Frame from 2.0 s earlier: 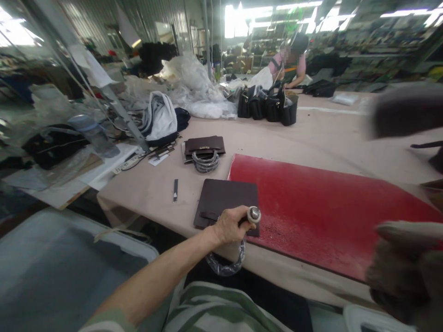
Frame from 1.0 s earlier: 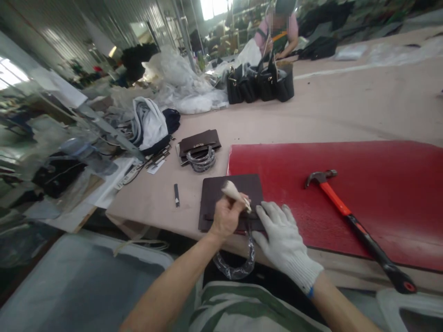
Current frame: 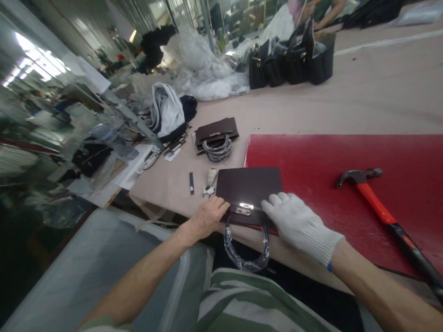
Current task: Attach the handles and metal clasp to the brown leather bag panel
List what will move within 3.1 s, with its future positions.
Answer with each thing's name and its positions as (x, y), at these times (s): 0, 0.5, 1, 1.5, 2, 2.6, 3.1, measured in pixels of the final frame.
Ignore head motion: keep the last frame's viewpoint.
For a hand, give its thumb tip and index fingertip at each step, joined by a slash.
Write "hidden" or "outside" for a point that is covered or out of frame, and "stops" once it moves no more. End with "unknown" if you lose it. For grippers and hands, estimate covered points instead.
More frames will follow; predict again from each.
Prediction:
brown leather bag panel with wrapped handle: (248, 195) (248, 196) (274, 195) (277, 194) (278, 194) (274, 194) (274, 194)
flat black metal punch: (192, 184) (192, 184) (192, 184) (192, 184) (192, 184) (193, 184) (232, 186)
left hand: (219, 210)/(227, 211) (215, 215)/(226, 217) (240, 208)/(250, 206) (245, 210)/(253, 205) (215, 193)/(220, 190) (197, 186)/(193, 187) (236, 186)/(232, 182)
right hand: (274, 210)/(267, 211) (279, 215)/(269, 212) (308, 218)/(297, 209) (309, 214)/(303, 205) (310, 216)/(299, 207) (296, 217)/(298, 204) (297, 216)/(298, 204)

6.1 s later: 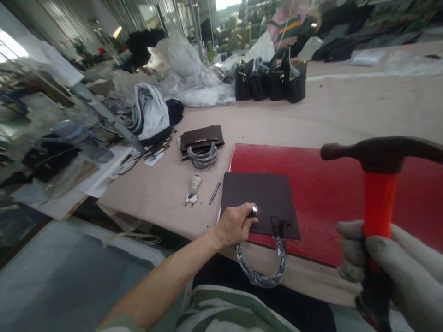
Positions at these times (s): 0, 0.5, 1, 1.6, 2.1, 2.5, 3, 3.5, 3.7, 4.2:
red-handled claw hammer: hidden (318, 244) (347, 237) (293, 208) (294, 210) (313, 220) (340, 234) stops
brown leather bag panel with wrapped handle: (258, 203) (258, 203) (258, 203) (258, 203) (258, 203) (258, 203) (255, 214) (262, 215) (254, 215) (248, 213)
flat black metal punch: (253, 211) (252, 210) (253, 211) (247, 213) (245, 211) (244, 208) (236, 210) (238, 212) (238, 210) (234, 206)
left hand: (254, 219)/(256, 215) (254, 218)/(258, 214) (253, 218)/(256, 215) (250, 216)/(252, 214) (249, 213)/(251, 211) (245, 212)/(247, 210) (244, 209)/(238, 208) (246, 210)/(238, 209) (249, 211)/(240, 209) (242, 206)/(236, 206)

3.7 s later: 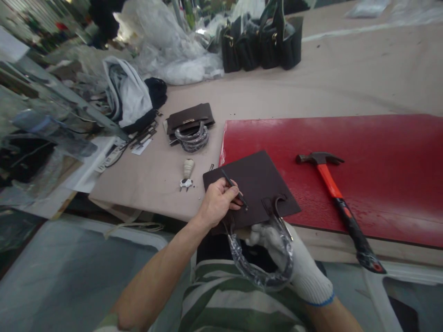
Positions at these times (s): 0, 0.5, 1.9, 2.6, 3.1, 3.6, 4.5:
brown leather bag panel with wrapped handle: (251, 191) (244, 190) (239, 198) (242, 195) (243, 195) (244, 195) (256, 186)
flat black metal punch: (234, 187) (229, 184) (227, 191) (228, 197) (228, 197) (230, 196) (248, 181)
left hand: (245, 186)/(236, 186) (237, 183)/(232, 184) (234, 188)/(230, 189) (235, 197)/(232, 198) (236, 198)/(233, 198) (235, 200)/(235, 199) (253, 190)/(254, 188)
right hand: (261, 226)/(257, 230) (252, 212)/(247, 213) (247, 218)/(244, 200) (247, 220)/(243, 202) (248, 219)/(244, 200) (247, 219)/(243, 214) (256, 206)/(253, 207)

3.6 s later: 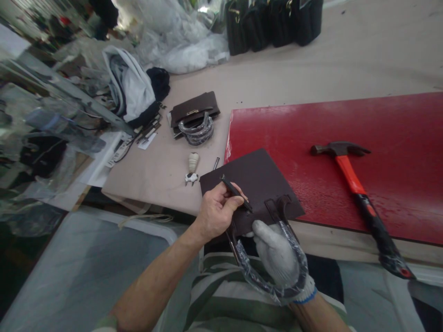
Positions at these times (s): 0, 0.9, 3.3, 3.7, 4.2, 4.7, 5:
brown leather bag panel with wrapped handle: (251, 191) (265, 181) (254, 178) (254, 178) (257, 180) stops
flat black metal punch: (237, 193) (256, 176) (264, 189) (263, 188) (197, 174) (201, 175) (232, 181)
left hand: (242, 197)/(241, 196) (262, 186)/(263, 184) (265, 197)/(266, 196) (265, 196)/(266, 193) (206, 170)/(200, 177) (209, 173)/(203, 177) (240, 175)/(230, 172)
right hand: (255, 216)/(251, 211) (265, 203)/(261, 204) unknown

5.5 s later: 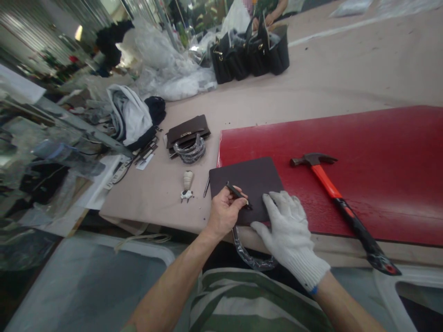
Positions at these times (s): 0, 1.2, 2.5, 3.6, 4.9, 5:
red-handled claw hammer: (337, 200) (336, 201) hidden (284, 197) stops
flat black metal punch: (239, 196) (245, 199) (247, 203) (219, 194) (235, 204) (236, 204)
left hand: (246, 199)/(239, 192) (249, 204)/(249, 201) (252, 206)/(255, 201) (230, 192)/(224, 194) (241, 207)/(239, 203) (241, 207)/(241, 203)
right hand: (257, 218)/(265, 197) (329, 204)/(337, 204) unknown

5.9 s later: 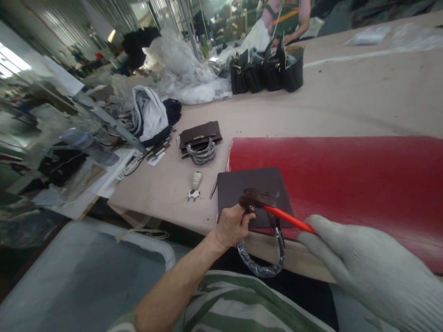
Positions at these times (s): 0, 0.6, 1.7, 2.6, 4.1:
red-handled claw hammer: (309, 230) (310, 210) (289, 203) (289, 204) hidden
flat black metal punch: (247, 208) (247, 207) hidden (201, 195) (201, 195)
thin silver metal punch: (214, 188) (214, 188) (215, 186) (243, 201) (254, 210)
left hand: (250, 213)/(253, 211) (250, 214)/(252, 210) (212, 187)/(212, 189) (248, 198)/(243, 197) (254, 211)/(256, 212)
right hand: (307, 228)/(316, 238) (298, 211)/(306, 224) (276, 202)/(284, 210) (276, 205)/(285, 211) unknown

